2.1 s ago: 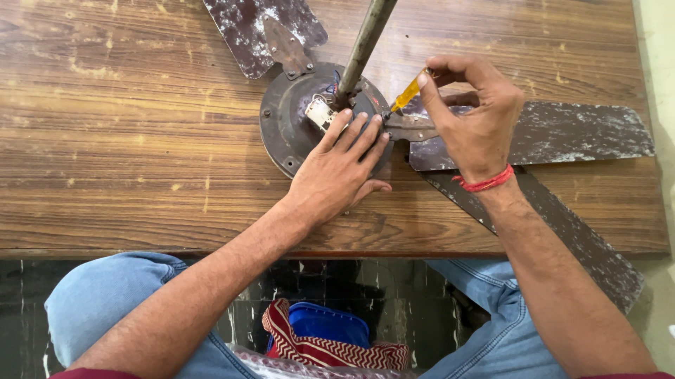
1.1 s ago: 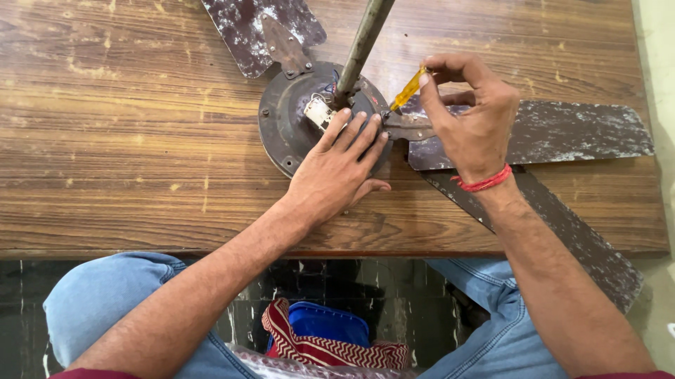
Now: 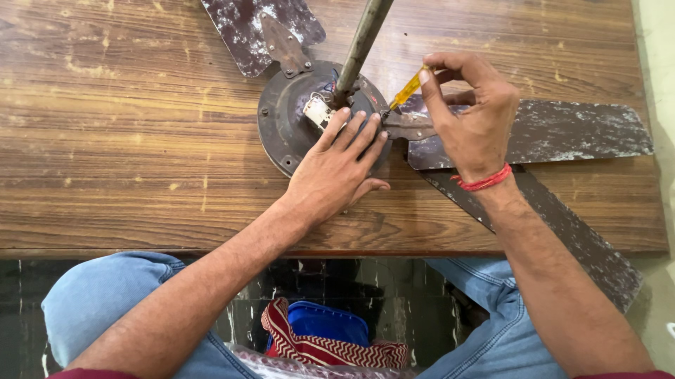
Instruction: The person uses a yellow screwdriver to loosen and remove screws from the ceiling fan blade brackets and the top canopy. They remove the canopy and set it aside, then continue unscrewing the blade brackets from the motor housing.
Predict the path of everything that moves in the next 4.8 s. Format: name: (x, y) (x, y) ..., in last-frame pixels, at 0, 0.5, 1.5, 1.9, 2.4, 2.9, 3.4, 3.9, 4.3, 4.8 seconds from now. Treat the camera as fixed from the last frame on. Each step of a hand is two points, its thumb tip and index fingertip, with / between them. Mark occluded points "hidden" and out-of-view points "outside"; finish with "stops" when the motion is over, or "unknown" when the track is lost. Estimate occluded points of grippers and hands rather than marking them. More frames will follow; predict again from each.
yellow screwdriver: (407, 91) (405, 91) (408, 90) (410, 89) (411, 88) (416, 88) (422, 86) (418, 90) (416, 89) (420, 85)
brown ceiling fan: (326, 121) (325, 121) (326, 120) (326, 120) (327, 120) (328, 121) (333, 120) (340, 126) (337, 121) (336, 118)
left hand: (386, 189)/(380, 131) (386, 189)/(380, 130) (386, 189)/(379, 129) (387, 189)/(381, 130) (385, 186)/(381, 129) (385, 186)/(383, 129) (384, 186)/(385, 132) (366, 176)/(371, 119) (371, 175)/(316, 86) (372, 177)/(301, 94)

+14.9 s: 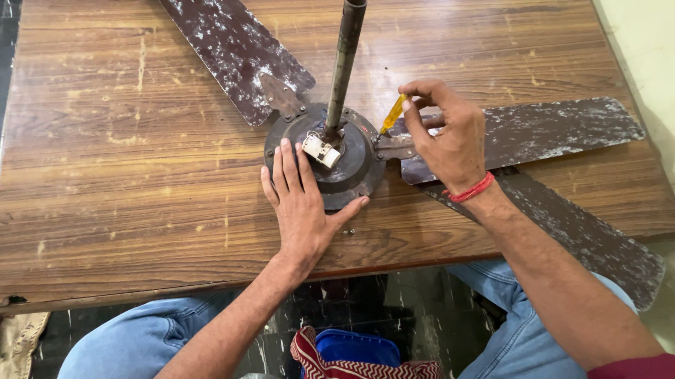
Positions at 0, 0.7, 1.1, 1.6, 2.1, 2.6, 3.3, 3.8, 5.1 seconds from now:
yellow screwdriver: (393, 114) (393, 114) (394, 112) (393, 114) (392, 116) (391, 116) (391, 117) (393, 115) (426, 106)
right hand: (404, 101)/(402, 87) (402, 103)/(401, 89) (404, 103)/(403, 88) (401, 103)/(401, 89) (398, 104)/(400, 92) (397, 104)/(400, 91) (396, 105)/(399, 92) (399, 106)/(399, 90) (417, 101)/(412, 103)

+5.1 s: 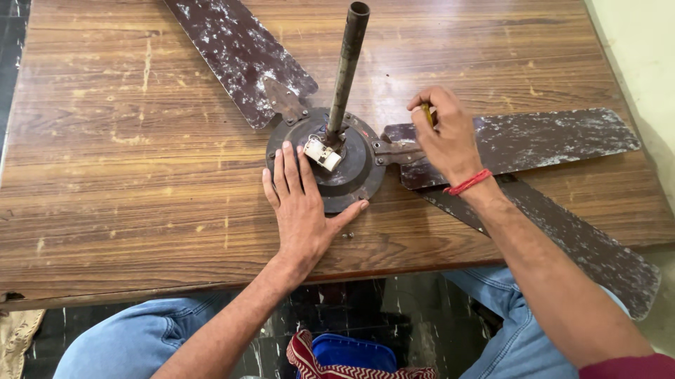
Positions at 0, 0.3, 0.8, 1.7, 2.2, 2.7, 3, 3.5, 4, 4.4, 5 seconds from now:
yellow screwdriver: (427, 113) (426, 123) (431, 127) (433, 156) (433, 168) hidden hidden hidden hidden (440, 194) (373, 231)
left hand: (364, 205)/(295, 148) (368, 211)/(293, 149) (365, 206)/(292, 150) (365, 206)/(286, 162) (365, 206)/(286, 162) (364, 205)/(286, 161) (364, 206)/(286, 161) (366, 206)/(287, 162) (367, 203)/(287, 159) (366, 201)/(283, 156) (368, 198)/(294, 150)
right hand: (418, 108)/(414, 109) (415, 117)/(409, 118) (412, 122)/(408, 117) (396, 205)/(393, 192) (379, 175)/(378, 151) (378, 180)/(373, 156) (373, 168)/(375, 147) (372, 164)/(372, 145) (391, 164)/(381, 142) (395, 192)/(385, 163) (359, 234)/(358, 221)

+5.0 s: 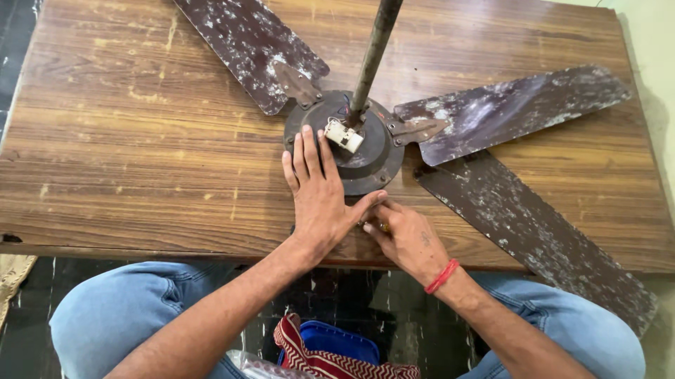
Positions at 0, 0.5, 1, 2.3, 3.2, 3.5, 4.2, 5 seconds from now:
yellow screwdriver: (384, 225) (384, 225) (447, 177) (419, 123) (417, 123) (418, 124) (417, 122) (411, 124)
left hand: (383, 192)/(316, 134) (384, 192)/(313, 133) (382, 198)/(316, 125) (385, 195)/(340, 125) stops
right hand: (369, 227)/(370, 214) (371, 232)/(372, 210) (442, 159)/(422, 142) (418, 116)/(421, 104) (417, 114)/(419, 97) (425, 110)/(429, 91) (425, 112)/(415, 97) (424, 110)/(425, 98)

